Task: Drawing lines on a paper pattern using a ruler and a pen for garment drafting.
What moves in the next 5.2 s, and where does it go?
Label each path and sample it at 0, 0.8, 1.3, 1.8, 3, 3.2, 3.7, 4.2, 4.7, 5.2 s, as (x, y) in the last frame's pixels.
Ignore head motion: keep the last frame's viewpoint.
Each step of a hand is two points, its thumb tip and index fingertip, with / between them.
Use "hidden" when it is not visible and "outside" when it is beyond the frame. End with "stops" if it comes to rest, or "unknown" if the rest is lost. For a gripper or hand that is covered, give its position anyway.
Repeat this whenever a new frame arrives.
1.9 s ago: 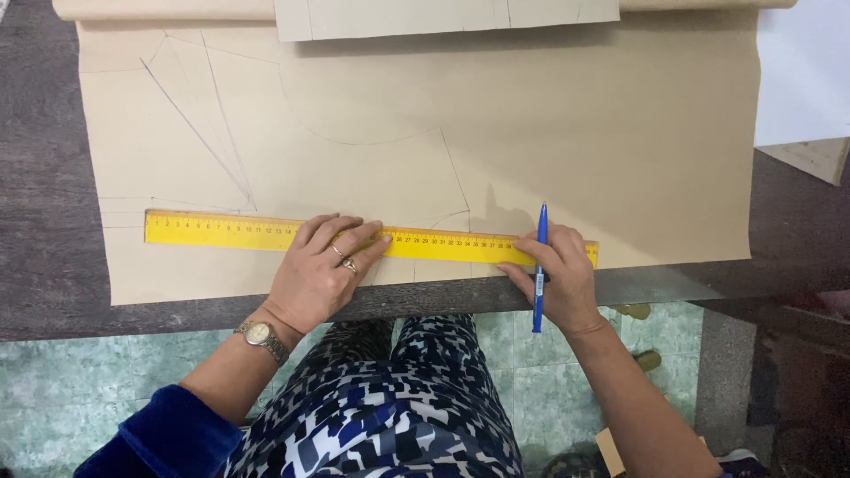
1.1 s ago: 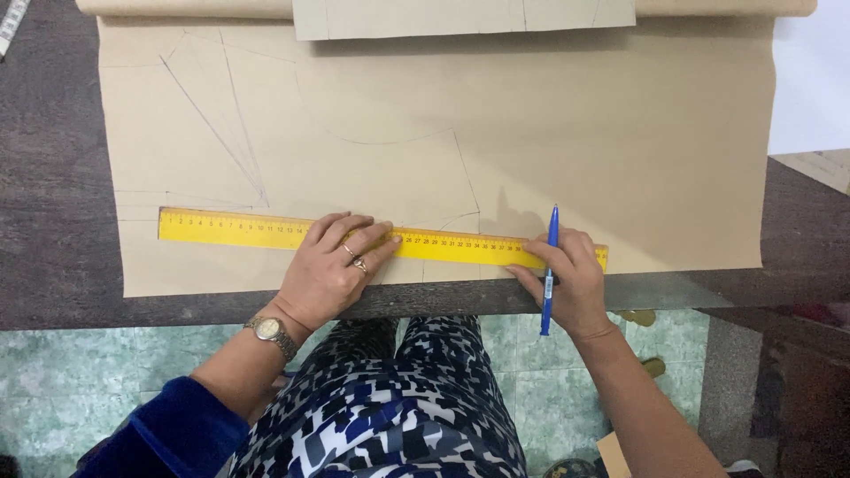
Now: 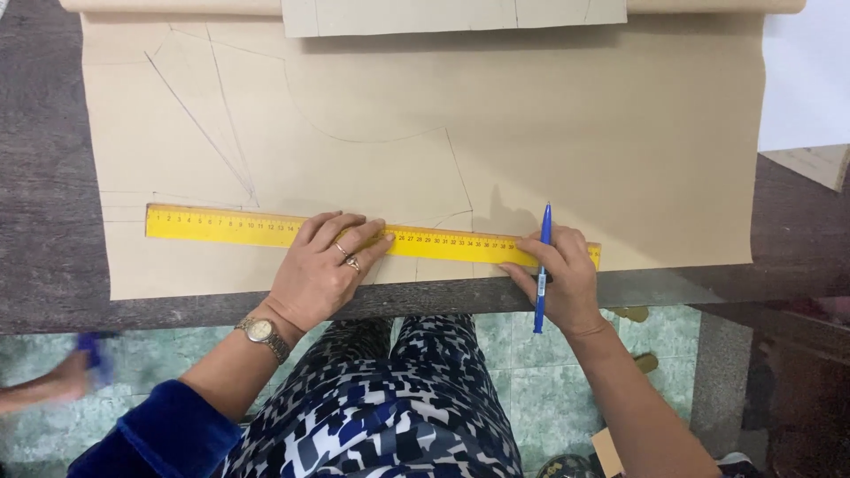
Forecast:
blue ballpoint pen: (543, 268) (541, 268) (545, 268) (494, 192) (518, 203) (521, 204) (529, 203) (508, 193) (456, 201) (490, 203)
left hand: (377, 255)/(388, 242) (379, 260)/(387, 248) (459, 314)/(453, 248) (470, 315)/(455, 249) (471, 295)/(455, 246) stops
right hand: (508, 264)/(517, 242) (508, 262)/(518, 245) (510, 261)/(521, 245) (452, 198)/(437, 196) (488, 224)/(474, 224) (490, 226)/(476, 226) (499, 224)/(483, 228) (474, 213)/(461, 213) (432, 213)/(415, 215) (461, 222)/(444, 218)

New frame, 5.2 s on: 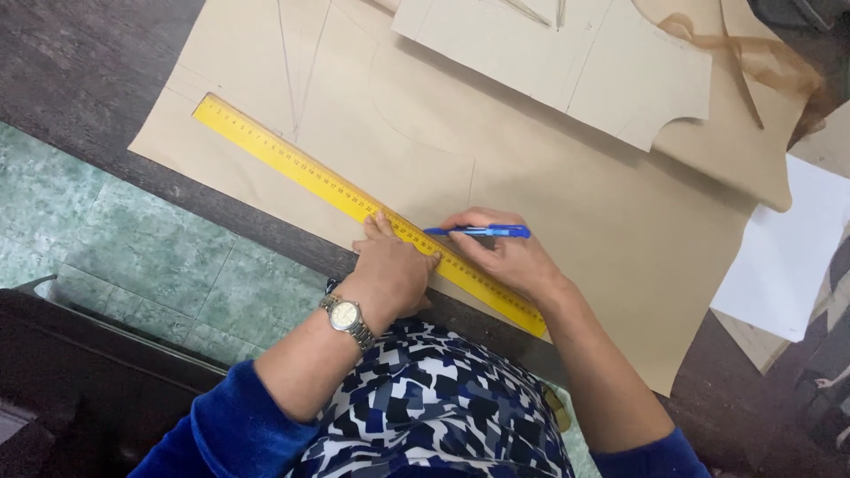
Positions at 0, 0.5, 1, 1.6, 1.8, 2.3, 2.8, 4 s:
blue ballpoint pen: (478, 231) (508, 250) (509, 249) (509, 249) (509, 249) (510, 249) (525, 243) (528, 259)
left hand: (424, 302)/(433, 256) (424, 303)/(434, 259) (425, 300)/(435, 257) (424, 301)/(434, 256) (424, 301)/(434, 257) (424, 300)/(435, 257) (424, 300)/(434, 257) (394, 262)/(391, 246)
right hand: (449, 234)/(437, 225) (479, 255)/(467, 248) (483, 256)/(469, 252) (484, 254)/(469, 254) (484, 254)/(468, 254) (483, 252)/(470, 252) (497, 245)/(483, 247) (495, 269)/(500, 238)

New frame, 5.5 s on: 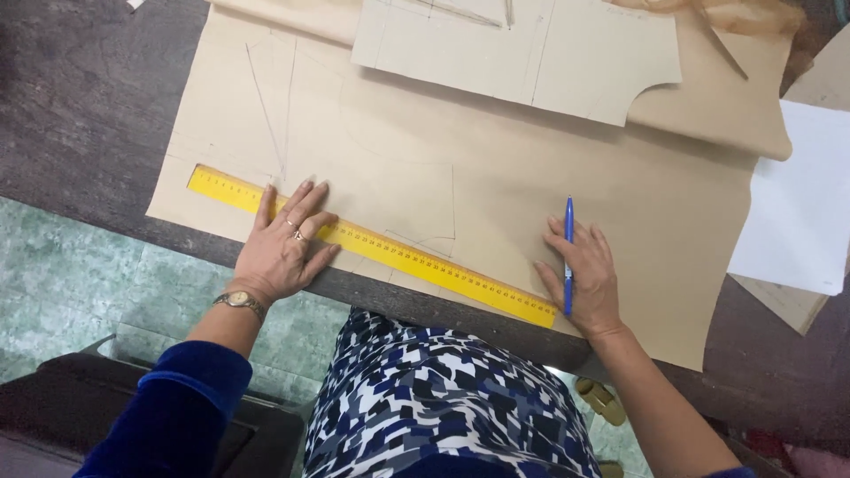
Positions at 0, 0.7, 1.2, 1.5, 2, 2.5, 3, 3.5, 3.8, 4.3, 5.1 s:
left hand: (341, 249)/(337, 216) (341, 247)/(337, 216) (339, 242)/(337, 215) (389, 270)/(395, 252) (409, 286)/(425, 269) (409, 283)/(426, 265) (408, 281)/(425, 266) (414, 274)/(425, 262) (414, 286)/(426, 276) (453, 310)/(469, 303) (381, 275)/(390, 236)
right hand: (536, 264)/(542, 237) (536, 264)/(541, 239) (536, 264)/(541, 240) (537, 264)/(541, 240) (537, 264)/(542, 242) (540, 262)/(543, 241) (539, 262)/(543, 241) (539, 261)/(542, 241) (540, 262)/(544, 241) (540, 260)/(543, 240) (553, 249)/(560, 222)

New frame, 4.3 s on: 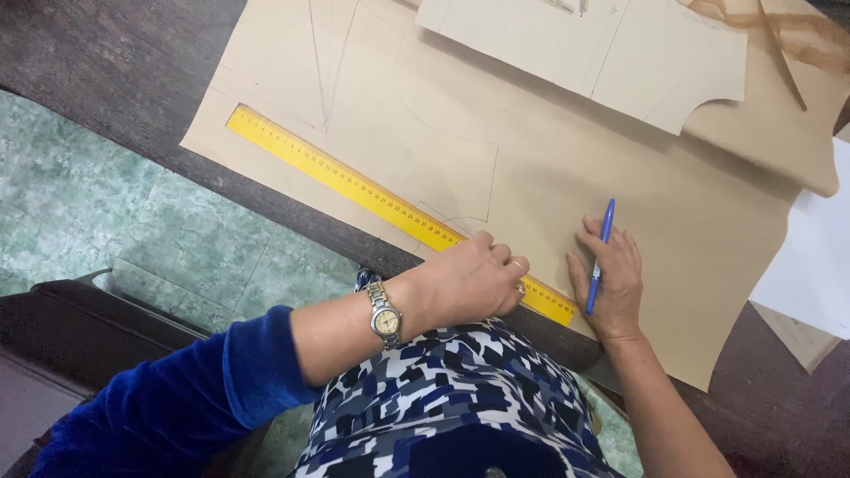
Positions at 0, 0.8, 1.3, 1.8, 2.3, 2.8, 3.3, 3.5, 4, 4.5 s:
yellow ruler: (398, 214) (396, 212) (387, 219) (442, 217) (538, 171) stops
blue ballpoint pen: (600, 256) (603, 240) (576, 256) (551, 259) (631, 229) (625, 226) (623, 227) (622, 228) (603, 178) (574, 165)
left hand: (480, 290)/(496, 286) (409, 245)/(426, 207) (385, 234)/(380, 208) (413, 212)/(414, 182) (321, 143)/(314, 110) stops
right hand: (569, 256)/(576, 237) (585, 247)/(599, 220) (547, 256)/(553, 237) (524, 269)/(528, 241) (593, 232)/(609, 210) (589, 229)/(607, 202) (587, 229)/(605, 204) (592, 227)/(607, 204) (600, 191)/(606, 182) (574, 175)/(583, 173)

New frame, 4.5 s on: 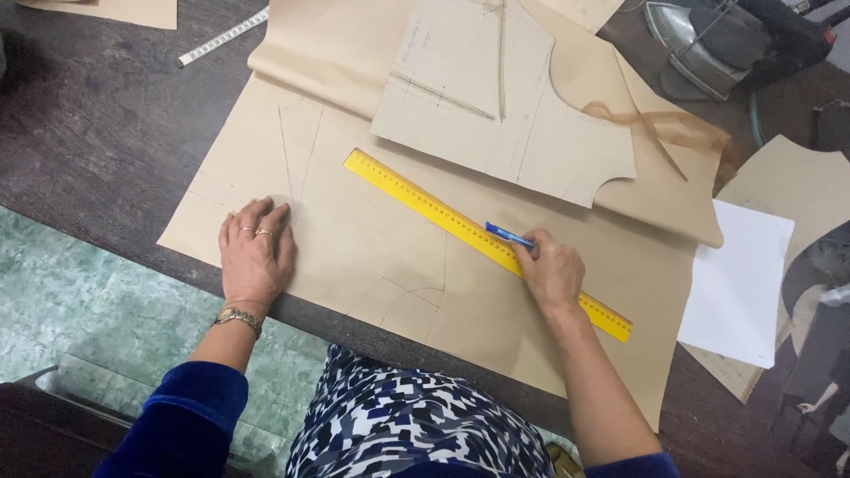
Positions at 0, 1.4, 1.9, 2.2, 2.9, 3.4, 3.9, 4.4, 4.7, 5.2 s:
blue ballpoint pen: (513, 238) (507, 231) (509, 227) (526, 225) (526, 236) (525, 236) (514, 231) (510, 222) stops
right hand: (513, 246)/(521, 244) (515, 248)/(520, 241) (520, 246)/(522, 239) (533, 238)/(532, 231) (502, 270)/(505, 245) (503, 270)/(505, 245) (503, 273)/(497, 242) stops

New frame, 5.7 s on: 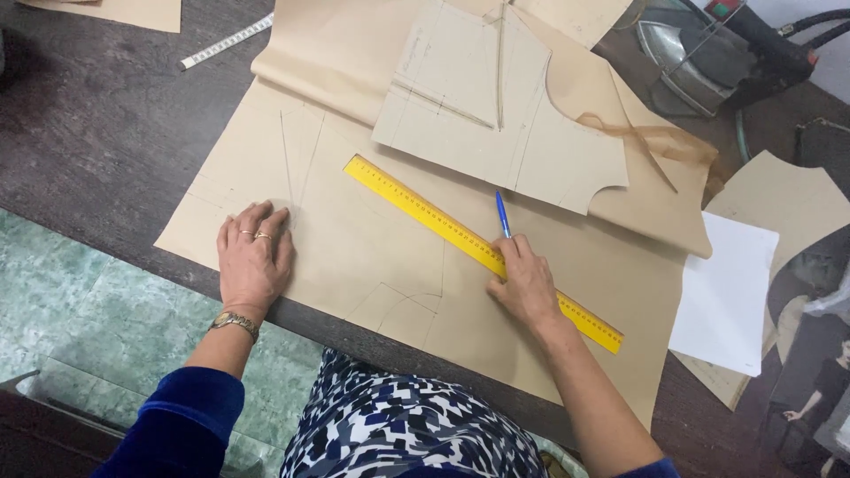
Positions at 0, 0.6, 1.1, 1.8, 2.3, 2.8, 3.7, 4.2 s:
blue ballpoint pen: (506, 232) (507, 233) (507, 230) (506, 231) (506, 229) (510, 231) (499, 306) (493, 306)
right hand: (497, 282)/(491, 249) (498, 284)/(491, 250) (497, 283)/(492, 251) (498, 285)/(492, 250) (499, 283)/(493, 250) (495, 286)/(494, 246) (479, 295)/(478, 295) (462, 301)/(464, 299)

